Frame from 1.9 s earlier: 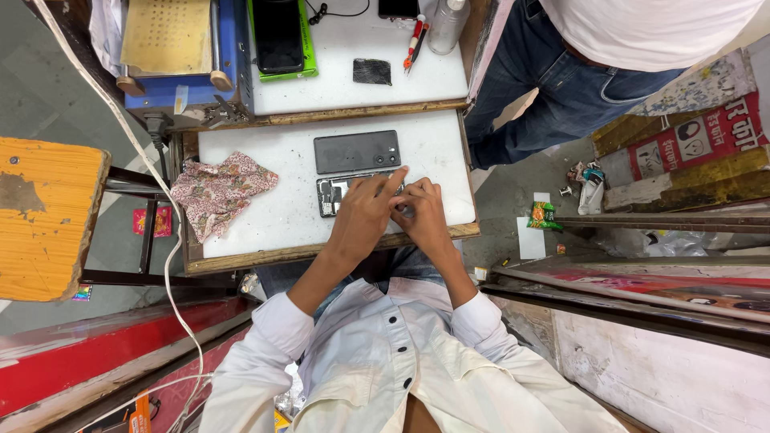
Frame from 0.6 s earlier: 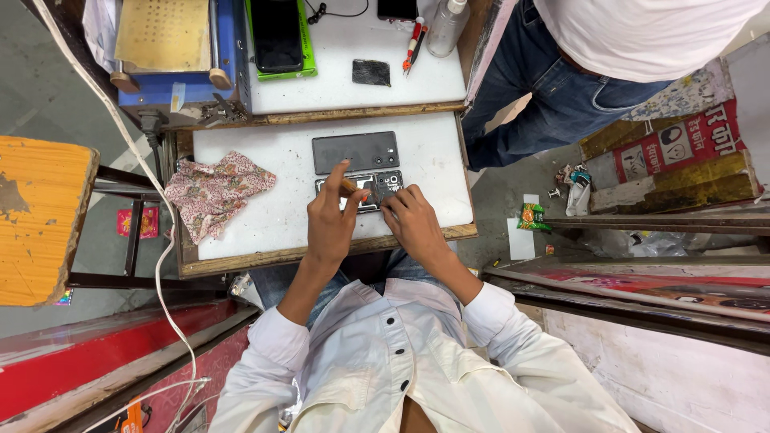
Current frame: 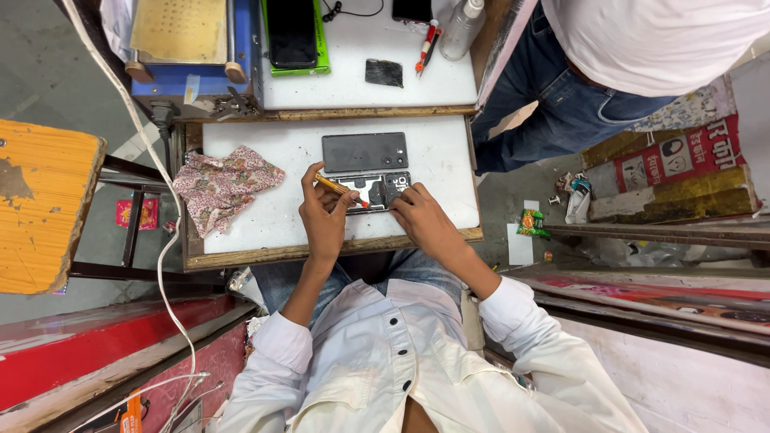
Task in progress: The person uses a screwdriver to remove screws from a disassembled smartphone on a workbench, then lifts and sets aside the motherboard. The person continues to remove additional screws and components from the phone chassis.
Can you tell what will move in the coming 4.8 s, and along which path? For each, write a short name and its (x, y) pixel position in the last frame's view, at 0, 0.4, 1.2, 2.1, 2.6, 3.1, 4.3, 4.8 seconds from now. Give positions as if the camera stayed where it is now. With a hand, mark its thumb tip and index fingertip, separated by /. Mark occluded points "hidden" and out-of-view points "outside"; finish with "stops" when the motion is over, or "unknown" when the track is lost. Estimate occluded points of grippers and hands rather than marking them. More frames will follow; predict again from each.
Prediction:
yellow screwdriver with red tip: (340, 190) (335, 192) (336, 193) (333, 196) (329, 192) (357, 191) (404, 203) hidden
left hand: (357, 193)/(324, 164) (348, 191)/(316, 165) (351, 193)/(317, 167) (348, 196)/(314, 170) (345, 192)/(307, 167) (366, 194)/(341, 163) (402, 210)/(414, 188) (415, 224)/(435, 202)
right hand: (392, 215)/(393, 209) (403, 217)/(393, 206) (398, 216)/(401, 210) (407, 230)/(406, 230) (376, 155)/(383, 151) (396, 151)/(400, 149) (413, 227)/(408, 215) (410, 232)/(411, 215)

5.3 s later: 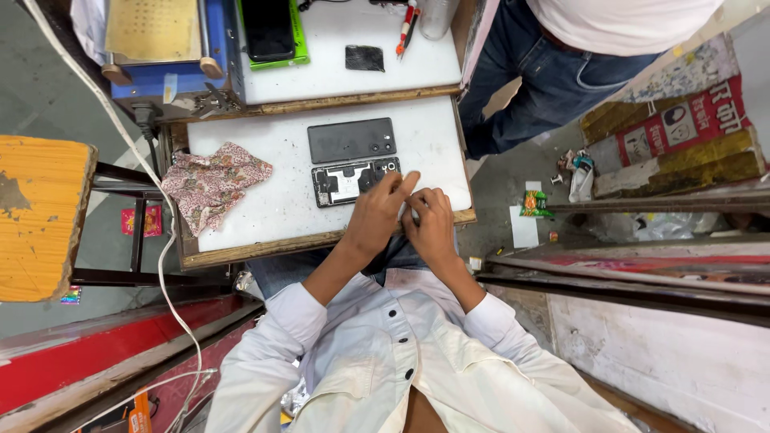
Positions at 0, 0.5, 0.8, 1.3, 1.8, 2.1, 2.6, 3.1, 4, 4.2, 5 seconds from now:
left hand: (400, 202)/(417, 173) (407, 213)/(424, 182) (404, 206)/(416, 174) (402, 205)/(420, 173) (396, 198)/(410, 166) (396, 195)/(397, 160) (399, 187)/(404, 156) (390, 192)/(407, 159) (398, 191)/(400, 158) (390, 189)/(406, 154) (392, 191)/(407, 159)
right hand: (409, 212)/(407, 201) (406, 216)/(406, 200) (407, 214)/(407, 204) (407, 215)/(406, 201) (406, 200)/(404, 189) stops

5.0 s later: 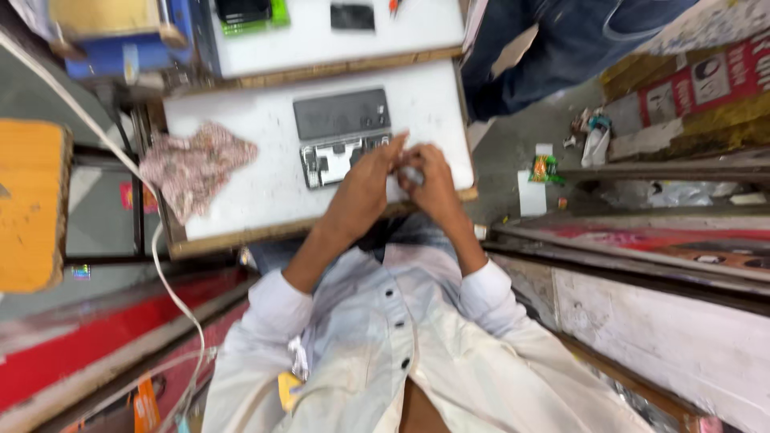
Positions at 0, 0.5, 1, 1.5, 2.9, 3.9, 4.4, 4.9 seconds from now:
yellow screwdriver with red tip: hidden hidden hidden hidden (343, 148) (390, 138) (392, 135) (402, 136)
left hand: (389, 167)/(403, 132) (393, 172)/(413, 141) (402, 169)/(404, 137) (388, 176)/(407, 138) (356, 151)/(330, 124) (389, 151)/(393, 110) (383, 147)/(397, 107) (396, 149)/(414, 112)
right hand: (401, 176)/(401, 164) (402, 177)/(403, 164) (399, 180)/(397, 166) (399, 180)/(400, 165) (371, 161)/(371, 153) (383, 214)/(395, 199) (379, 226)/(387, 213) (378, 222)/(387, 210)

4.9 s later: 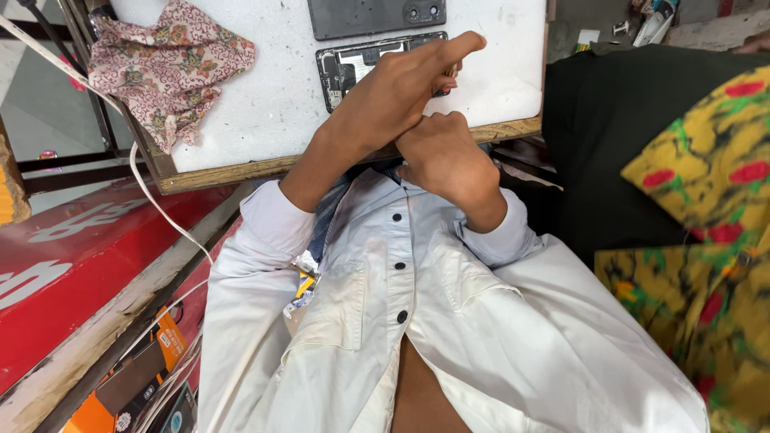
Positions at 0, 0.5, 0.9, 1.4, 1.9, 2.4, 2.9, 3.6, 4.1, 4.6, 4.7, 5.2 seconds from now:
left hand: (439, 83)/(478, 38) (437, 98)/(485, 55) (433, 114)/(484, 75) (436, 116)/(482, 81) (452, 102)/(464, 63) (428, 104)/(458, 61) (430, 114)/(465, 67) (435, 123)/(466, 75) (425, 138)/(488, 94) (426, 129)/(475, 79) (430, 127)/(486, 87) (423, 132)/(482, 86)
right hand: (403, 172)/(414, 157) (414, 173)/(436, 104) (420, 169)/(434, 108) (417, 168)/(429, 121) (430, 154)/(423, 115) (432, 107)/(434, 89) (436, 105)/(435, 87) (437, 117)/(438, 95) (436, 113)/(439, 91) (435, 111)/(437, 93) stops

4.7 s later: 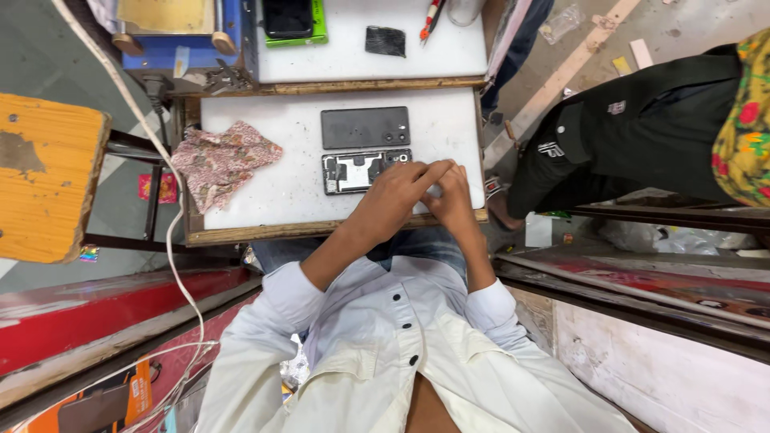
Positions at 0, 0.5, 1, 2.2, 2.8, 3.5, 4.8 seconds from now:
yellow screwdriver with red tip: hidden hidden hidden (338, 150) (407, 153) hidden hidden
left hand: (413, 186)/(448, 153) (408, 190)/(445, 149) (414, 169)/(431, 129) (348, 149)/(328, 127) (406, 159)/(409, 129) (412, 171)/(438, 141) (422, 162)/(432, 125)

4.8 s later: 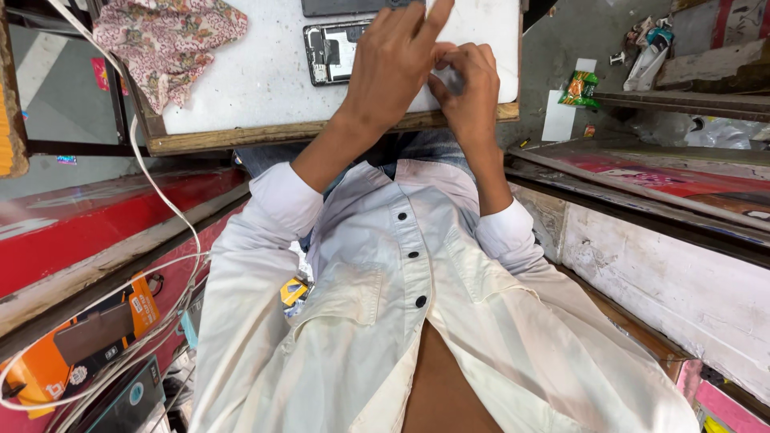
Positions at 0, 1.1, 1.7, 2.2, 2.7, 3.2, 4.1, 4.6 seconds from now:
left hand: (437, 53)/outside (431, 53)/(448, 5) (439, 55)/outside (427, 64)/outside (433, 60)/outside (441, 65)/(469, 7) (441, 68)/(466, 6) (426, 78)/(457, 10)

